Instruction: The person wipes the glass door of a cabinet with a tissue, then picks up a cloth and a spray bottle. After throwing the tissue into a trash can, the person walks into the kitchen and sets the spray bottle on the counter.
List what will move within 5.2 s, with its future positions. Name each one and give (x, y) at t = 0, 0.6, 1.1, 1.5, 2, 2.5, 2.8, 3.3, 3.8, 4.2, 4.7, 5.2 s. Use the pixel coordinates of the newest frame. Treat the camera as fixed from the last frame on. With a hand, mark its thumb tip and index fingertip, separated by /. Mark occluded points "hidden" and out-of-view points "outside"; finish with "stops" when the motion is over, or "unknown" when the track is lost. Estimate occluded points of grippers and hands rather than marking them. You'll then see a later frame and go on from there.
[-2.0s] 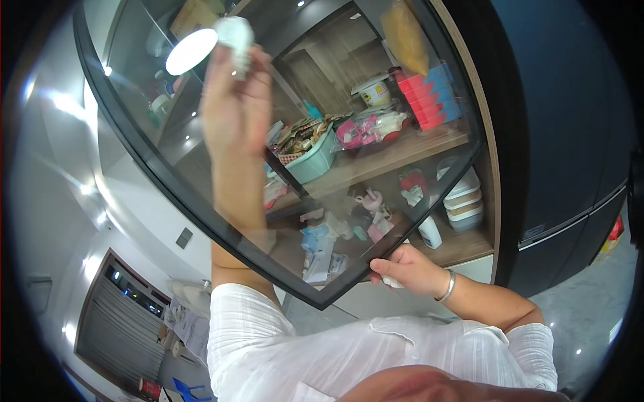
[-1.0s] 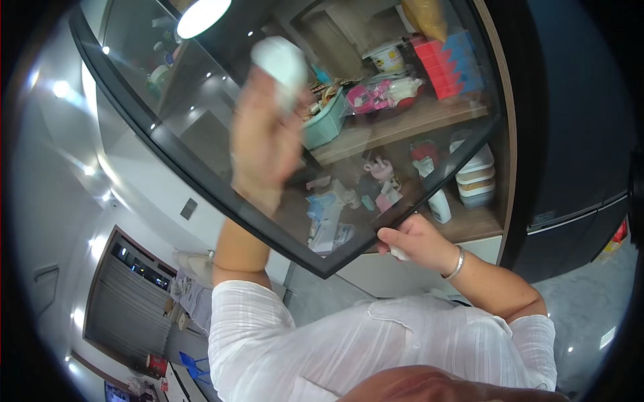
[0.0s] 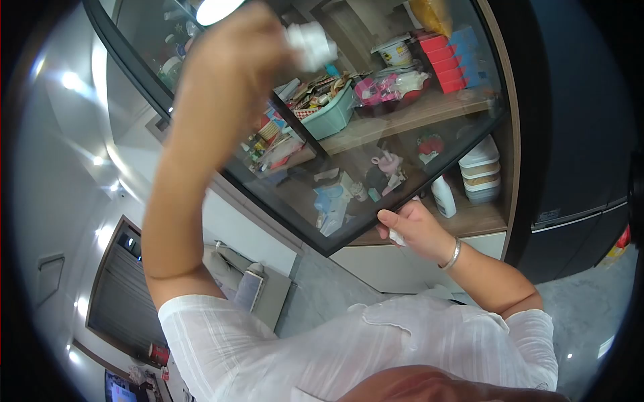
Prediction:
crumpled white tissue: (311, 46) outside outside (404, 99) (415, 50) outside (137, 73) outside outside (485, 71) (422, 13) (422, 162)
small white tissue wad: (397, 237) (396, 236) (396, 233) (397, 233) (390, 224) (395, 234) (410, 244) (416, 257) (417, 261) (408, 249) (406, 246) (411, 252)
black-framed glass cabinet door: (317, 85) (318, 79) (320, 65) (307, 45) (318, 37) (314, 37) (310, 46) (308, 61) (325, 68) (332, 68) (318, 76) (313, 101)
left hand: (274, 69)/(293, 61) (264, 2)/outside outside (373, 110)/(390, 96) outside (345, 21)/outside (130, 70)/(133, 63) outside outside (486, 78)/(490, 74) (403, 20)/(414, 10) (407, 164)/(414, 147)
right hand: (380, 215)/(381, 230) (377, 214)/(382, 233) (377, 212)/(385, 233) (376, 212)/(386, 233) (370, 203)/(377, 222) (375, 213)/(376, 229) (387, 225)/(389, 242) (395, 232)/(402, 257) (399, 231)/(401, 259) (389, 224)/(393, 249) (387, 221)/(385, 238) (393, 225)/(393, 244)

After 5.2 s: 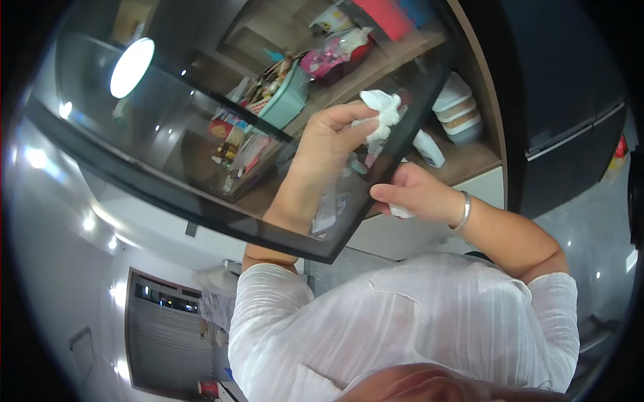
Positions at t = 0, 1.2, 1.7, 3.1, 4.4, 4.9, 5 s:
crumpled white tissue: (382, 111) (331, 172) (290, 188) (363, 127) hidden (179, 144) (129, 123)
small white tissue wad: (401, 211) (408, 217) (400, 213) (390, 208) (388, 205) (372, 193) (371, 189)
black-framed glass cabinet door: (247, 85) (253, 118) (247, 91) (262, 47) (200, 41) (204, 45) (206, 52)
left hand: (365, 117)/(369, 97) (303, 178)/(299, 151) (270, 209)/(263, 193) (307, 138)/(326, 113) unknown
right hand: (370, 186)/(378, 208) (382, 195)/(371, 198) (373, 191)/(366, 196) (362, 189)/(378, 210) (358, 184)/(372, 203) (344, 170)/(360, 190) (344, 168)/(359, 188)

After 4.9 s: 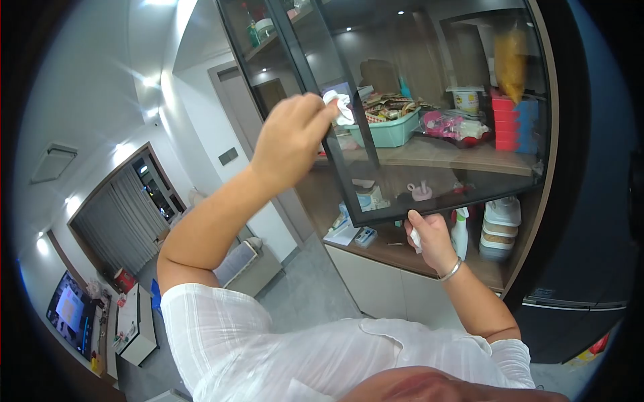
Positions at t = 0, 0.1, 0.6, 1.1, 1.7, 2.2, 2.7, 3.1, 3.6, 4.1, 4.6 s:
crumpled white tissue: (340, 108) (312, 57) (356, 136) (383, 191) (356, 183) (380, 179) (438, 173) (512, 179) (537, 242) (538, 139) (523, 34)
small white tissue wad: (416, 239) (415, 237) (412, 224) (411, 209) (412, 206) (415, 201) (440, 235) (481, 260) (521, 262) hidden hidden
black-framed glass cabinet door: (423, 80) (419, 80) (425, 123) (435, 138) (439, 143) (441, 144) (437, 54) stops
left hand: (313, 106)/(328, 91) (291, 66)/(306, 53) (328, 79)/(335, 71) (367, 194)/(377, 187) (347, 185)/(354, 179) (374, 184)/(376, 180) (431, 181)/(436, 175) (502, 187)/(508, 182) (526, 245)/(537, 236) (418, 282)/(424, 267) (396, 265)/(399, 252)
right hand: (411, 211)/(409, 232) (411, 210)/(408, 230) (409, 200)/(407, 222) (410, 186)/(408, 206) (411, 183)/(408, 203) (414, 179)/(411, 199) (439, 213)/(435, 209) (487, 238)/(482, 234) (534, 241)/(533, 227) (546, 141)/(547, 140) (532, 41)/(529, 34)

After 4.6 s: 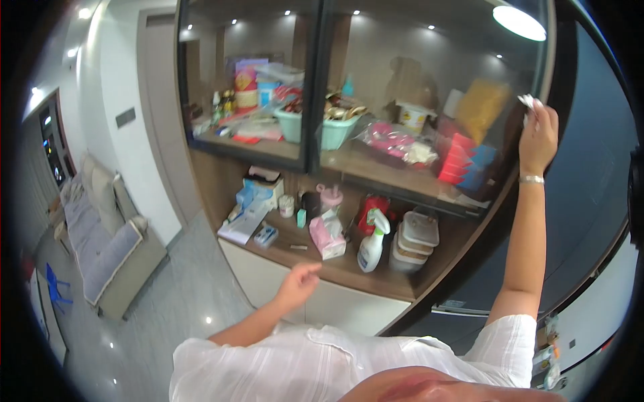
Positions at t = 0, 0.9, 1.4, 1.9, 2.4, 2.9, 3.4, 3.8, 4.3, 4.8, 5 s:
crumpled white tissue: (527, 104) (275, 155) (249, 28) (224, 44) (234, 148) (229, 145) (225, 143) (231, 128) (249, 130) (192, 174) (187, 109)
black-framed glass cabinet door: (252, 65) (229, 82) (220, 86) (219, 91) (219, 97) (219, 118) (223, 121) (227, 121) (216, 124) (196, 127) (195, 127)
left hand: (316, 280)/(318, 266) (253, 169)/(255, 165) (238, 186)/(249, 172) (237, 184)/(249, 170) (236, 187)/(248, 170) (236, 187)/(246, 173) (237, 187)/(249, 172) (242, 184)/(253, 169) (219, 201)/(227, 178) (201, 211)/(210, 191) (198, 211)/(210, 189)
right hand: (532, 112)/(533, 106) (282, 162)/(273, 151) (251, 20)/(249, 16) (224, 32)/(222, 34) (242, 154)/(237, 144) (264, 46)/(261, 41) (234, 142)/(226, 136) (239, 133)/(230, 126) (252, 116)/(247, 115) (192, 166)/(196, 163) (188, 113)/(189, 112)

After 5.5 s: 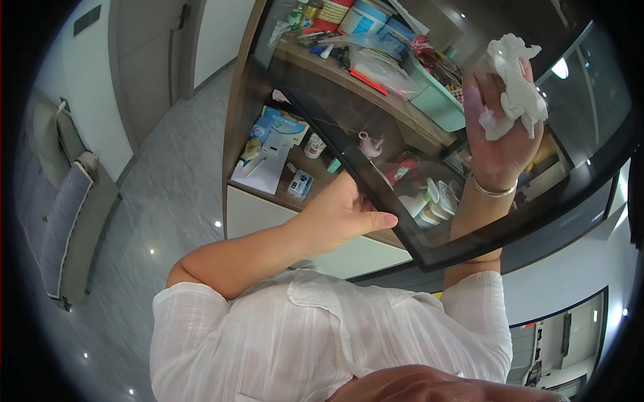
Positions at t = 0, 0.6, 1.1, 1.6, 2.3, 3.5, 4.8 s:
crumpled white tissue: (515, 85) (355, 86) (333, 67) outside outside (493, 158) hidden
black-framed glass cabinet door: (458, 90) (444, 81) (446, 64) (447, 61) (440, 63) (456, 69) (400, 43)
left hand: (387, 224)/(393, 181) (391, 224)/(392, 169) (392, 223)/(390, 163) (387, 227)/(389, 184) (390, 222)/(392, 186) (405, 202)/(405, 171) (411, 141)/(410, 131)
right hand: (511, 84)/(488, 67) (366, 62)/(354, 64) (342, 49)/(326, 48) outside outside (510, 149)/(501, 140) (520, 17)/(520, 3)

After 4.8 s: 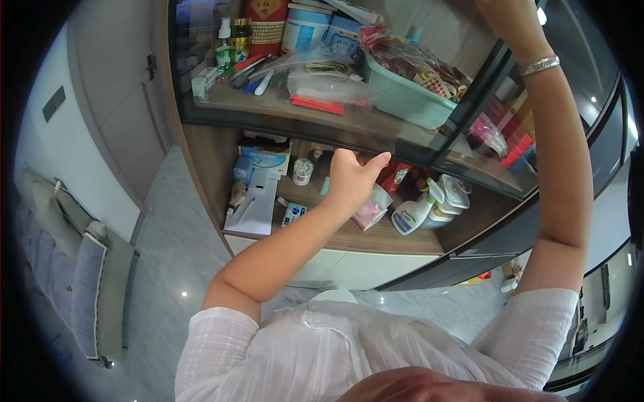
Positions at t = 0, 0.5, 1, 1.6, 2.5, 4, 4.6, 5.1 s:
crumpled white tissue: hidden hidden hidden outside (257, 39) (207, 118) (178, 107) (166, 57)
black-framed glass cabinet door: (337, 45) (338, 45) (336, 40) (352, 21) (337, 12) stops
left hand: (385, 157)/(381, 145) (385, 153)/(382, 142) (385, 154)/(384, 147) (380, 158)/(372, 153) (161, 72)/(163, 54) (159, 77)/(161, 59) (142, 94)/(144, 67) (144, 93)/(148, 66)
right hand: outside (378, 19)/(368, 4) outside outside (286, 41)/(267, 33) (228, 127)/(217, 122) (196, 124)/(187, 113) (189, 62)/(185, 53)

